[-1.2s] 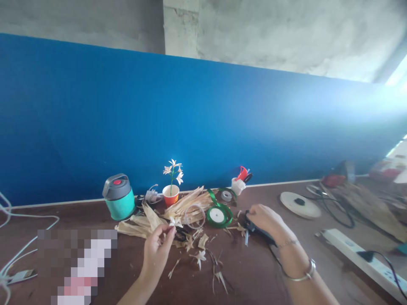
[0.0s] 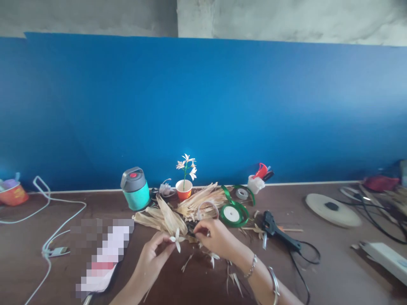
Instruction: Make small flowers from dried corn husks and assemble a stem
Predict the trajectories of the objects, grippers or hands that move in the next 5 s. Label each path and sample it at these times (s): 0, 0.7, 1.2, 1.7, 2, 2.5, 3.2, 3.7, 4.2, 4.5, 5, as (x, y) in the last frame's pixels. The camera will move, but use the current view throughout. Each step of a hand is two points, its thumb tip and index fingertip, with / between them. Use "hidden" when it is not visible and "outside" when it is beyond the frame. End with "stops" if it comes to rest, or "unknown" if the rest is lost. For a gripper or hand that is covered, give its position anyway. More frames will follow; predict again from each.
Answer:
small corn husk flower: (177, 240) (185, 258) stops
wide dried corn husk: (170, 216) (170, 216) (172, 221) (193, 208) (192, 200) (186, 211) (176, 202) (177, 206) (181, 208) (181, 206) (176, 203)
left hand: (176, 242)/(174, 248) (174, 251)/(178, 254) (169, 219)/(176, 219) (181, 202)/(186, 200) (180, 202)/(183, 199) (178, 197)/(181, 189) (183, 200)/(184, 199) (187, 206)/(190, 206) (187, 207)/(185, 204) (184, 203)/(180, 199) (178, 200)/(175, 198)
right hand: (200, 235)/(193, 236) (202, 232)/(196, 233) (203, 228)/(196, 229) (193, 205)/(189, 207) (196, 202)/(197, 208) (199, 204)/(202, 208) (193, 208)/(191, 215) (196, 222)/(193, 224) unknown

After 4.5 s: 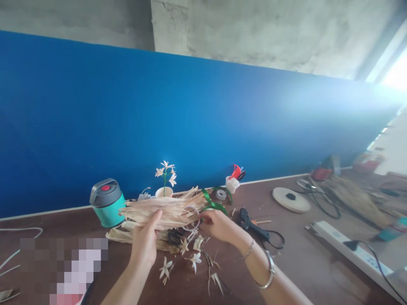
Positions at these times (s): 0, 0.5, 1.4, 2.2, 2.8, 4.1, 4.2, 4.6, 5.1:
wide dried corn husk: (156, 213) (153, 211) (154, 212) (153, 209) (170, 233) (155, 205) (155, 205) (159, 207) (176, 202)
black-handled scissors: (175, 236) (175, 236) (175, 236) (175, 236) hidden hidden hidden (186, 206) (199, 198)
left hand: (164, 211)/(159, 208) (157, 209)/(154, 207) (159, 209)/(155, 206) (153, 206)/(150, 201) (180, 224)/(178, 215) (160, 197)/(155, 193) (158, 194)/(154, 190) (161, 195)/(157, 193) (181, 207)/(178, 208)
right hand: (204, 224)/(198, 222) (185, 232)/(180, 233) unknown

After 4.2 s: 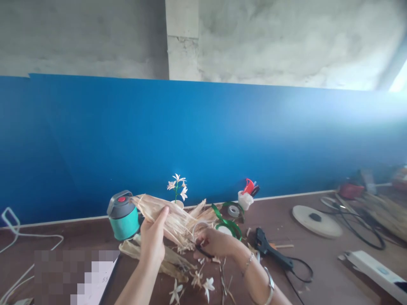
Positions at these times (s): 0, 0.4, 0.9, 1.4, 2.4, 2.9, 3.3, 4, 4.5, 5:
wide dried corn husk: (167, 219) (170, 220) (186, 216) (165, 219) (161, 204) (149, 210) (164, 210) (152, 223) (156, 226) (153, 224)
black-handled scissors: hidden (197, 222) (211, 214) (188, 229) (203, 221) (186, 239) (201, 225) (192, 237) (192, 240) (192, 236)
left hand: (170, 207)/(165, 203) (172, 209)/(168, 206) (192, 223)/(189, 224) (189, 215)/(190, 212) (181, 212)/(178, 208) (170, 208)/(168, 207) (188, 216)/(182, 210) (174, 212)/(175, 217) (179, 215)/(179, 221) (176, 213)/(175, 217)

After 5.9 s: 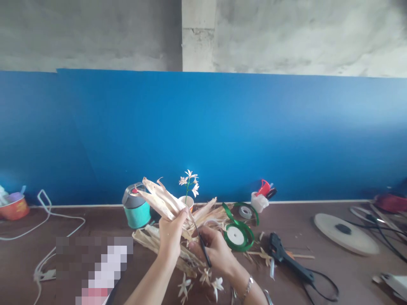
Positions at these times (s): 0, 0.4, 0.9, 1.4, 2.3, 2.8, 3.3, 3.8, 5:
wide dried corn husk: (164, 202) (164, 202) (165, 201) (166, 200) (167, 201) (168, 200) (171, 198) (172, 198) (173, 200)
left hand: (187, 209)/(186, 206) (187, 208)/(184, 206) (186, 207)/(184, 206) (185, 206)/(184, 204) stops

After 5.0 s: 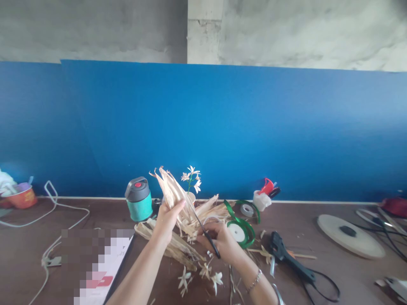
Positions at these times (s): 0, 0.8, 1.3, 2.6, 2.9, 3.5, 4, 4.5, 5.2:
wide dried corn husk: (175, 196) (176, 194) (171, 192) (168, 199) (167, 201) (170, 204) (169, 203) (166, 195) (171, 196)
black-handled scissors: (204, 231) (206, 233) (205, 234) (204, 231) (204, 231) (206, 231) (205, 231) (212, 235) (211, 234)
right hand: (196, 239)/(197, 240) (196, 244)/(199, 242) (195, 245)/(198, 243) (195, 242)/(199, 241) (195, 239)/(197, 238) (196, 239)/(197, 238) (196, 240)/(198, 236) (206, 251)/(206, 244) (203, 248)/(204, 243)

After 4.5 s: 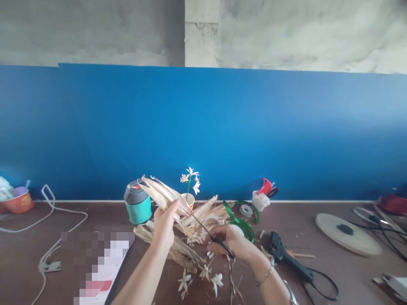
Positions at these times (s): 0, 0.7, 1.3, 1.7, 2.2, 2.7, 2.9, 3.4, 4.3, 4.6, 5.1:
wide dried corn husk: (165, 197) (170, 198) (173, 199) (174, 199) (174, 200) (179, 203) (183, 206) (179, 207) (181, 212) (174, 215) (174, 215)
black-handled scissors: (211, 236) (210, 236) (211, 236) (212, 237) (213, 238) (209, 238) (209, 239) (211, 248) stops
thin corn husk strip: hidden hidden hidden hidden hidden hidden hidden hidden (221, 210) (212, 214) (212, 220)
left hand: (181, 200)/(177, 197) (185, 202)/(182, 199) (188, 205)/(185, 202) (188, 206)/(186, 202) (188, 206)/(186, 202) (194, 209)/(192, 206) (198, 212)/(196, 213) (197, 211)/(194, 207) (184, 204)/(170, 191) (208, 219)/(211, 216) (209, 223)/(217, 223)
right hand: (206, 252)/(206, 246) (203, 249)/(204, 245) (204, 247)/(206, 246) (205, 248)/(207, 246) (209, 251)/(210, 247) (211, 241)/(213, 234) (207, 244)/(209, 240) (205, 227)/(203, 229) (226, 213)/(219, 208) (220, 219)/(212, 215) (217, 220)/(219, 225)

